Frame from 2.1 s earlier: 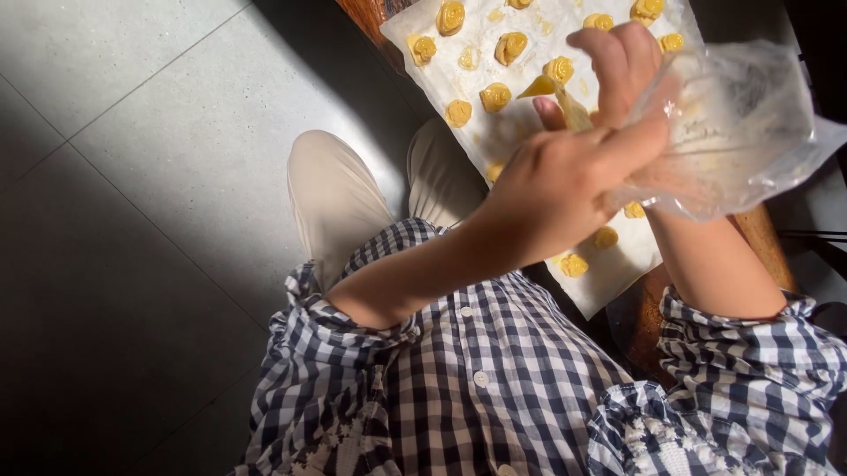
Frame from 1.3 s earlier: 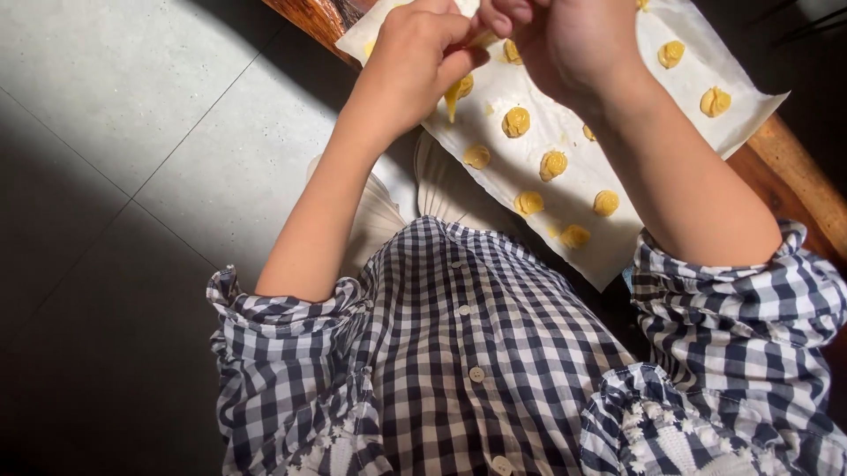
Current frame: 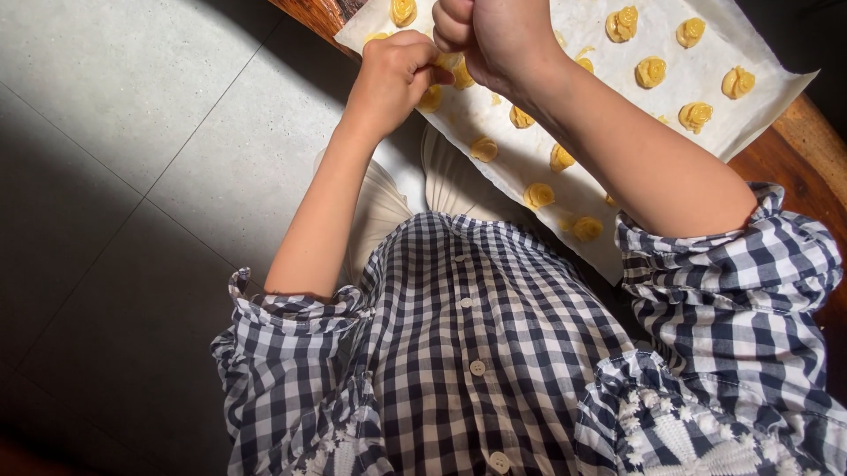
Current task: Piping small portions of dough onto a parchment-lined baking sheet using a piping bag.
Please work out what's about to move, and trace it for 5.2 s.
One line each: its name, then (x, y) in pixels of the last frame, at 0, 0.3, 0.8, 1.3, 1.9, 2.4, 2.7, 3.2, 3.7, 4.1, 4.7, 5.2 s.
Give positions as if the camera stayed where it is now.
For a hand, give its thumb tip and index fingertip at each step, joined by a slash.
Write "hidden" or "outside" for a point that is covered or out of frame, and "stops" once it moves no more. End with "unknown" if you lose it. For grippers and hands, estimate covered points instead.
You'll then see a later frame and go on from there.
clear plastic piping bag of yellow dough: (474, 37) (474, 37) (468, 41) (461, 44) (461, 51) (456, 56) (472, 61) (529, 86) (541, 99) (538, 101) (537, 105) (529, 108)
left hand: (431, 71)/(436, 66) (433, 75)/(435, 72) (430, 70)/(430, 66) (411, 85)/(417, 79) (437, 88)/(433, 79) (412, 85)/(417, 80) (419, 104)/(427, 98) (476, 140)/(479, 140) (484, 154)/(489, 149) (479, 143)/(482, 139) (481, 159)/(483, 152) (482, 154)/(489, 149)
right hand: outside/(484, 15) outside/(485, 15) outside/(474, 21) outside/(464, 26) outside/(458, 31) (434, 2)/(456, 41) (450, 4)/(477, 47) (514, 13)/(539, 82) (535, 31)/(556, 100) (535, 35)/(550, 106) (530, 37)/(548, 106) (523, 40)/(535, 111)

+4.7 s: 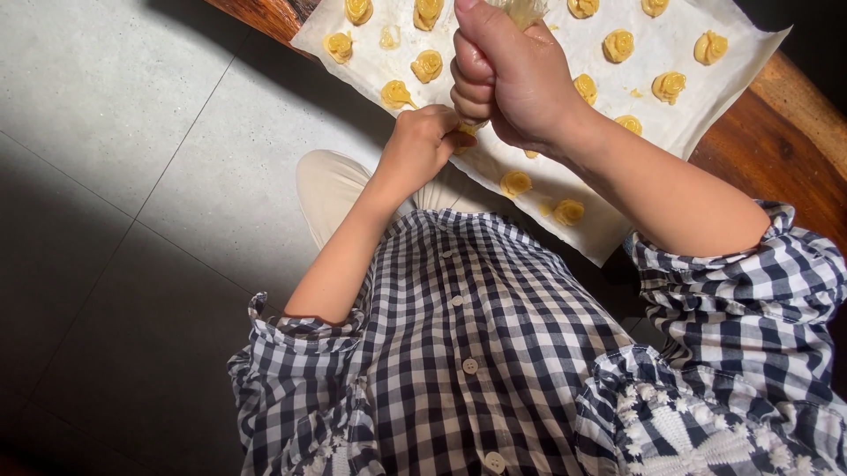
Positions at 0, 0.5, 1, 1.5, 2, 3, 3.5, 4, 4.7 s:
clear plastic piping bag of yellow dough: (500, 71) (493, 76) (494, 79) (504, 75) (519, 76) (538, 68) (537, 68) (557, 62) (495, 51)
left hand: (459, 137)/(460, 129) (460, 131)/(467, 125) (456, 131)/(459, 129) (464, 140)/(466, 134) (456, 138)/(465, 122) (386, 119)/(393, 103) (411, 133)/(422, 124) (396, 142)/(416, 126) (367, 148)/(379, 130)
right hand: (467, 3)/(502, 75) (459, 8)/(489, 83) (458, 17)/(493, 86) (469, 15)/(501, 86) (492, 3)/(522, 79) outside/(548, 67) outside/(551, 65) outside/(571, 62) outside/(507, 48)

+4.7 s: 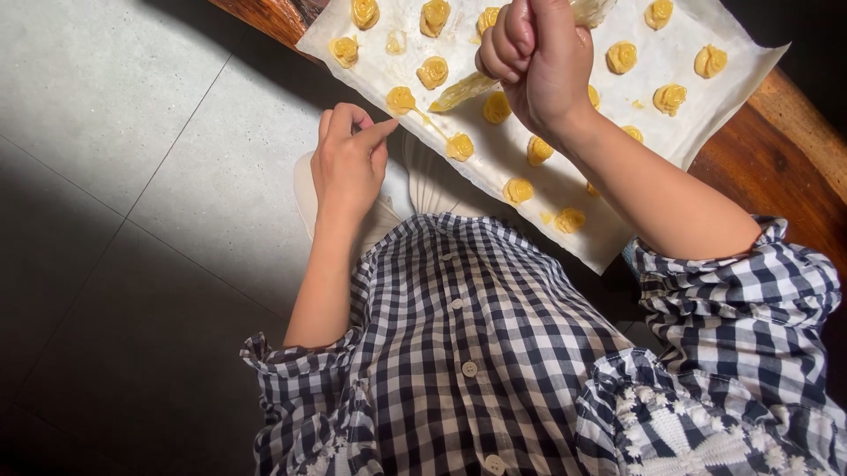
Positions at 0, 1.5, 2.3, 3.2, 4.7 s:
clear plastic piping bag of yellow dough: (524, 56) (500, 22) (463, 16) (511, 26) (579, 78)
left hand: (378, 141)/(393, 124) (390, 145)/(401, 128) (396, 119)/(404, 106) (372, 129)/(402, 102) (409, 159)/(422, 143)
right hand: outside/(536, 54) outside/(531, 13) outside/(479, 11) outside/(531, 13) outside/(615, 66)

